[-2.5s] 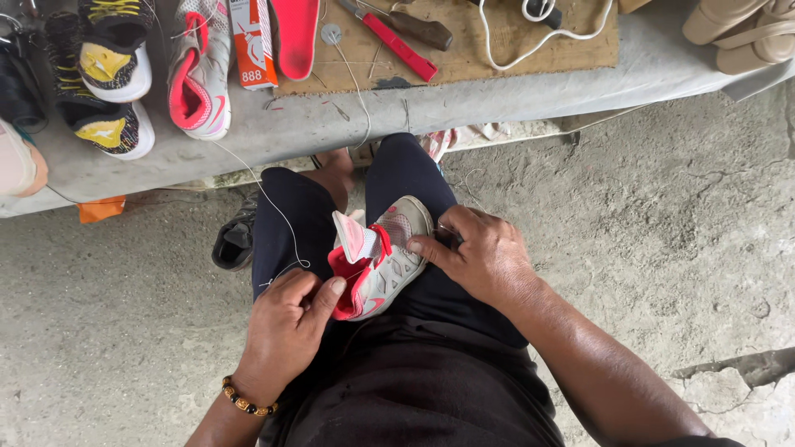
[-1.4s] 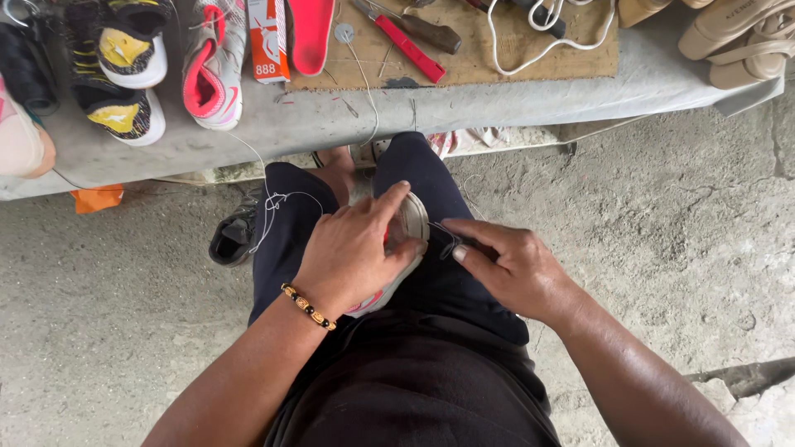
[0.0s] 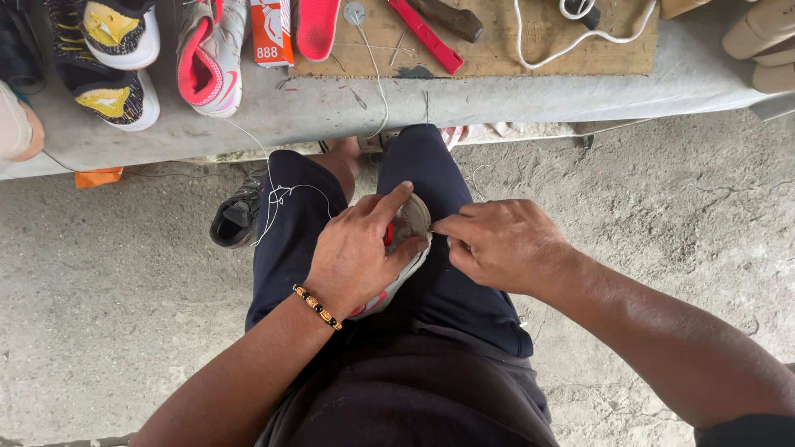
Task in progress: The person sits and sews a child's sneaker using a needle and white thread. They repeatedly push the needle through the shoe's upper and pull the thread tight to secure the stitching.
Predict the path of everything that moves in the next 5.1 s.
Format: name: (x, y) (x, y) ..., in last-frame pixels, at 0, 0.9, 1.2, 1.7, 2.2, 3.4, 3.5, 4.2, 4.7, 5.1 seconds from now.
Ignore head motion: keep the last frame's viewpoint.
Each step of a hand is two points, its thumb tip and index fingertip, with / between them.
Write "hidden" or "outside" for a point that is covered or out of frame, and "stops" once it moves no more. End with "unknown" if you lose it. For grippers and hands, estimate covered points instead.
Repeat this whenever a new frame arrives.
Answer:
dark-handled stitching awl: (450, 237) (464, 253) (460, 251) (461, 246) (462, 246) (473, 240) (475, 239) (465, 247) (461, 249) (455, 248)
white sewing thread: (278, 194) (278, 194) (278, 194) (278, 194) (278, 194) (276, 214) (276, 213) (293, 219) (305, 223) (305, 215)
left hand: (420, 242)/(408, 186) (436, 262)/(430, 195) (431, 262)/(426, 194) (422, 253)/(407, 227) (433, 254)/(415, 236) (340, 275)/(338, 251) (311, 271)/(313, 260) (381, 270)/(390, 277) (397, 266)/(400, 266) (394, 270)/(380, 285)
right hand: (451, 236)/(442, 233) (469, 257)/(448, 248) (479, 255)/(448, 247) (464, 251)/(445, 237) (454, 247)/(448, 244) (466, 251)/(461, 232) (468, 248)/(460, 231) (457, 255)/(454, 236) (446, 250)/(459, 248) (451, 252)/(452, 237)

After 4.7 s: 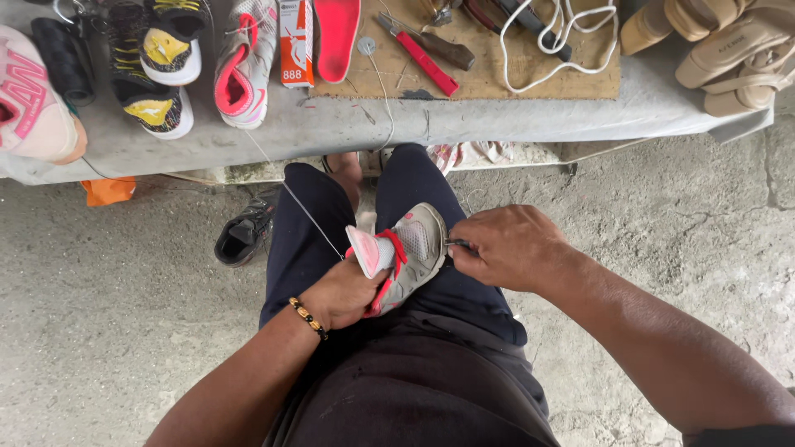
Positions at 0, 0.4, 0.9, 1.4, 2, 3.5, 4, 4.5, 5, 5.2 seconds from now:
dark-handled stitching awl: (461, 243) (455, 244) (488, 232) (518, 231) (473, 236) (467, 229) (489, 230) (460, 240) (520, 219) (523, 230)
white sewing thread: (316, 225) (316, 219) (316, 216) (317, 217) (262, 223) (300, 227) (301, 225) (296, 236) (288, 235) (286, 206)
left hand: (401, 261)/(404, 265) (398, 268)/(385, 282) (388, 256)/(387, 264) (389, 260)/(394, 262) (311, 258)/(322, 238) (361, 274)/(366, 273) (368, 277)/(374, 273) (342, 278)/(310, 307) (333, 257)/(305, 235) (418, 243)/(415, 193)
right hand: (447, 242)/(458, 244) (452, 246)/(452, 236) (445, 243)/(499, 234) (503, 237)/(496, 243) (454, 246)/(463, 227) (460, 234)/(455, 215) (461, 237)/(464, 208) (430, 244)/(468, 246) (486, 208)/(490, 198) (502, 232)/(490, 208)

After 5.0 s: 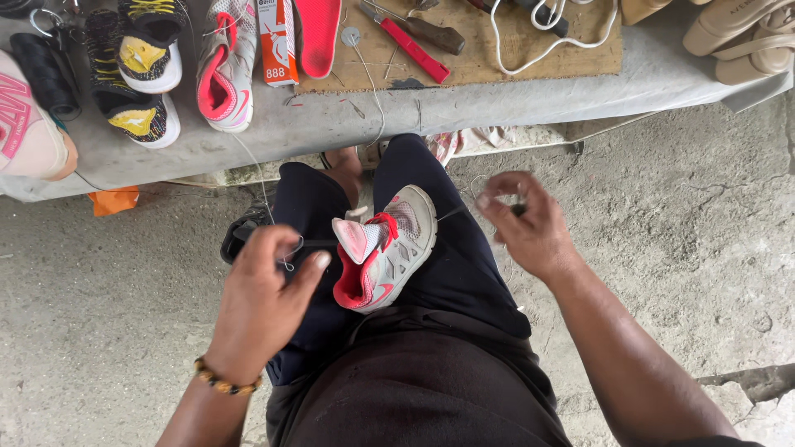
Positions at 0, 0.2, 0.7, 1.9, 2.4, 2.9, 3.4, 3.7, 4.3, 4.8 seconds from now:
dark-handled stitching awl: (517, 209) (519, 219) (458, 237) (437, 232) (450, 234) (459, 228) (456, 240) (462, 238) (449, 239) (456, 241)
white sewing thread: (280, 238) (274, 210) (282, 204) stops
left hand: (324, 259)/(294, 238) (408, 241)/(402, 190) (420, 236)/(414, 176) (418, 236)/(406, 176) (416, 244)/(410, 181) (314, 224)/(321, 203) (378, 249)/(374, 272) (405, 256)/(409, 234) (425, 245)/(421, 235) (413, 247)/(407, 239)
right hand: (481, 198)/(485, 188) (498, 223)/(485, 198) (456, 240)/(436, 219) (440, 235)/(438, 227) (465, 237)/(440, 231) (459, 231)/(439, 224) (457, 243)/(438, 234) (462, 242)/(445, 234) (446, 243)/(441, 244) (451, 248)/(445, 243)

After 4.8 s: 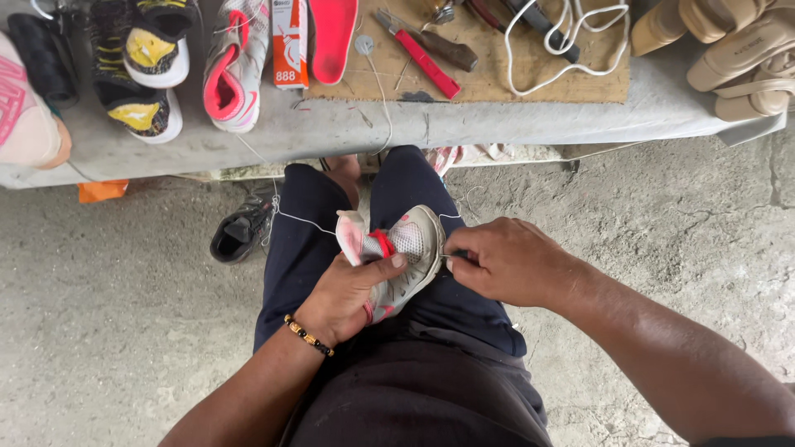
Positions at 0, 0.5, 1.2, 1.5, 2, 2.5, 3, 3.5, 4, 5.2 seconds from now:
dark-handled stitching awl: (458, 255) (461, 244) (458, 245) (457, 249) (451, 247) (465, 245) (513, 234) (451, 240) (459, 227) (463, 237)
white sewing thread: (283, 214) (279, 217) (287, 220) (302, 219) (305, 217) (306, 217) (306, 215) (306, 259) (279, 249) (309, 226)
left hand: (416, 258)/(409, 248) (351, 253)/(348, 222) (363, 269)/(373, 265) (397, 259)/(405, 257) (386, 262)/(396, 253) (384, 256)/(394, 252) (382, 256)/(389, 248) (282, 267)/(290, 257) (347, 277)/(335, 245) (379, 283)/(371, 264)
right hand: (454, 262)/(448, 256) (455, 251)/(446, 235) (450, 246)/(444, 236) (443, 248)/(450, 246) (437, 252)/(453, 245) (431, 260)/(455, 249) (487, 239)/(487, 243) (426, 254)/(449, 236) (458, 230)/(453, 219) (446, 235)/(441, 229)

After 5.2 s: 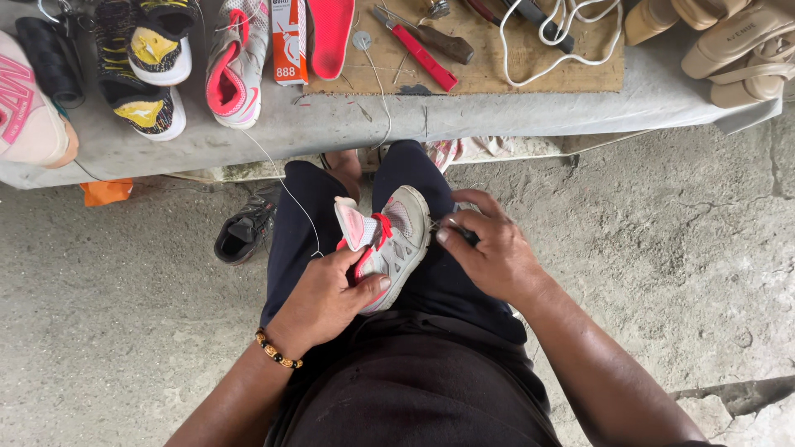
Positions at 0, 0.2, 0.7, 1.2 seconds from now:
dark-handled stitching awl: (462, 231) (489, 246) (453, 235) (451, 237)
white sewing thread: (311, 223) (313, 222) (312, 222) (280, 244)
left hand: (381, 279)/(373, 261) (382, 278)/(375, 264) (376, 279)/(348, 285) (330, 289)/(289, 319)
right hand: (445, 229)/(440, 223) (496, 225)/(491, 250) (421, 234)/(452, 238) (420, 240)/(460, 246)

